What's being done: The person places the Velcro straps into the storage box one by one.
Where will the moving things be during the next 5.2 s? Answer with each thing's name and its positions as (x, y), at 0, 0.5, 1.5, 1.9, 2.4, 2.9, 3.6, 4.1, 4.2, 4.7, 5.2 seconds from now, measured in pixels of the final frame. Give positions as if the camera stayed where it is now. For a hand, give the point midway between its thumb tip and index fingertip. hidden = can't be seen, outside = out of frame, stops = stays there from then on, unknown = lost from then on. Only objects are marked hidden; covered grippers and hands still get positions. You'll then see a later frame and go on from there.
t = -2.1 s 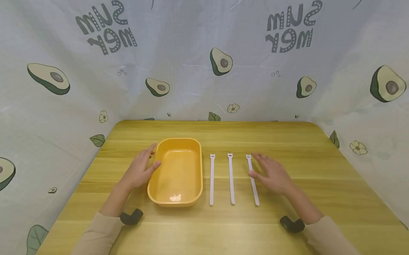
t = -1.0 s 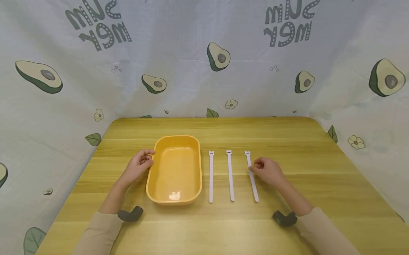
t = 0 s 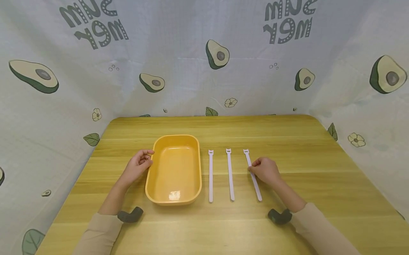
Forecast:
white Velcro strap: (253, 175) (251, 174) (232, 168) (219, 168) (205, 167) (191, 166) (171, 167) (163, 168) (163, 168) (164, 168) (165, 173)
right hand: (260, 171) (259, 169) (241, 160) (227, 161) (213, 160) (198, 158) (179, 158) (172, 160) (172, 160) (172, 161) (172, 168)

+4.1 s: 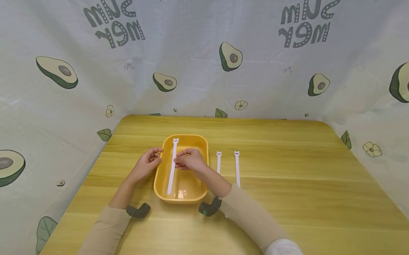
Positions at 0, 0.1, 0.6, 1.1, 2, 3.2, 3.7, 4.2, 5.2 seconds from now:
right hand: (181, 159) (181, 159) (181, 160) (180, 167) (183, 169) (188, 160) (211, 157) (228, 160) (247, 167)

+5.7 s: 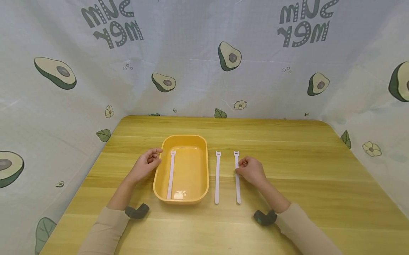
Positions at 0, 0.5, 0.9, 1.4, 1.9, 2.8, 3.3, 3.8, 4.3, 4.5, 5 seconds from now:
white Velcro strap: (238, 177) (237, 177) (237, 177) (236, 176) (230, 174) (212, 175) (202, 174) (194, 172) (185, 169) (183, 169) (179, 167)
right hand: (246, 170) (245, 170) (246, 169) (244, 167) (239, 164) (221, 166) (210, 164) (201, 162) (193, 158) (191, 158) (188, 156)

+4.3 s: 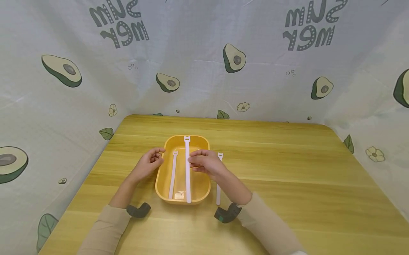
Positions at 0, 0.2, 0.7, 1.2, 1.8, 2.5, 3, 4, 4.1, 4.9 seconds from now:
white Velcro strap: (188, 169) (186, 169) (182, 168) (180, 167) (179, 168) (180, 171) (181, 174) stops
right hand: (196, 159) (194, 159) (191, 157) (188, 158) (187, 159) (188, 164) (189, 168) (190, 168) (189, 166) (200, 154)

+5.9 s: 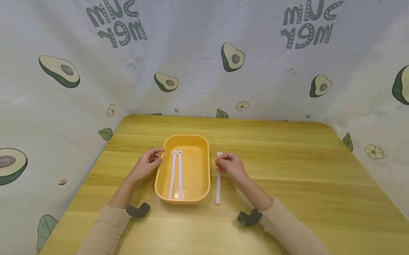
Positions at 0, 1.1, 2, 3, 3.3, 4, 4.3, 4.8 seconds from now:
white Velcro strap: (219, 178) (220, 178) (220, 177) (217, 171) (212, 169) (198, 165) (193, 164) (187, 164)
right hand: (224, 161) (228, 169) (228, 168) (226, 160) (220, 159) (206, 154) (201, 153) (195, 153)

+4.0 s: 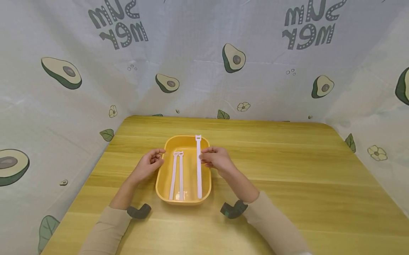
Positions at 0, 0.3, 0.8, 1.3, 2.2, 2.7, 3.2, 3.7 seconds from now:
white Velcro strap: (199, 166) (194, 165) (188, 165) (186, 166) (185, 170) (186, 173) stops
right hand: (207, 155) (202, 154) (196, 154) (193, 155) (195, 162) (198, 162) stops

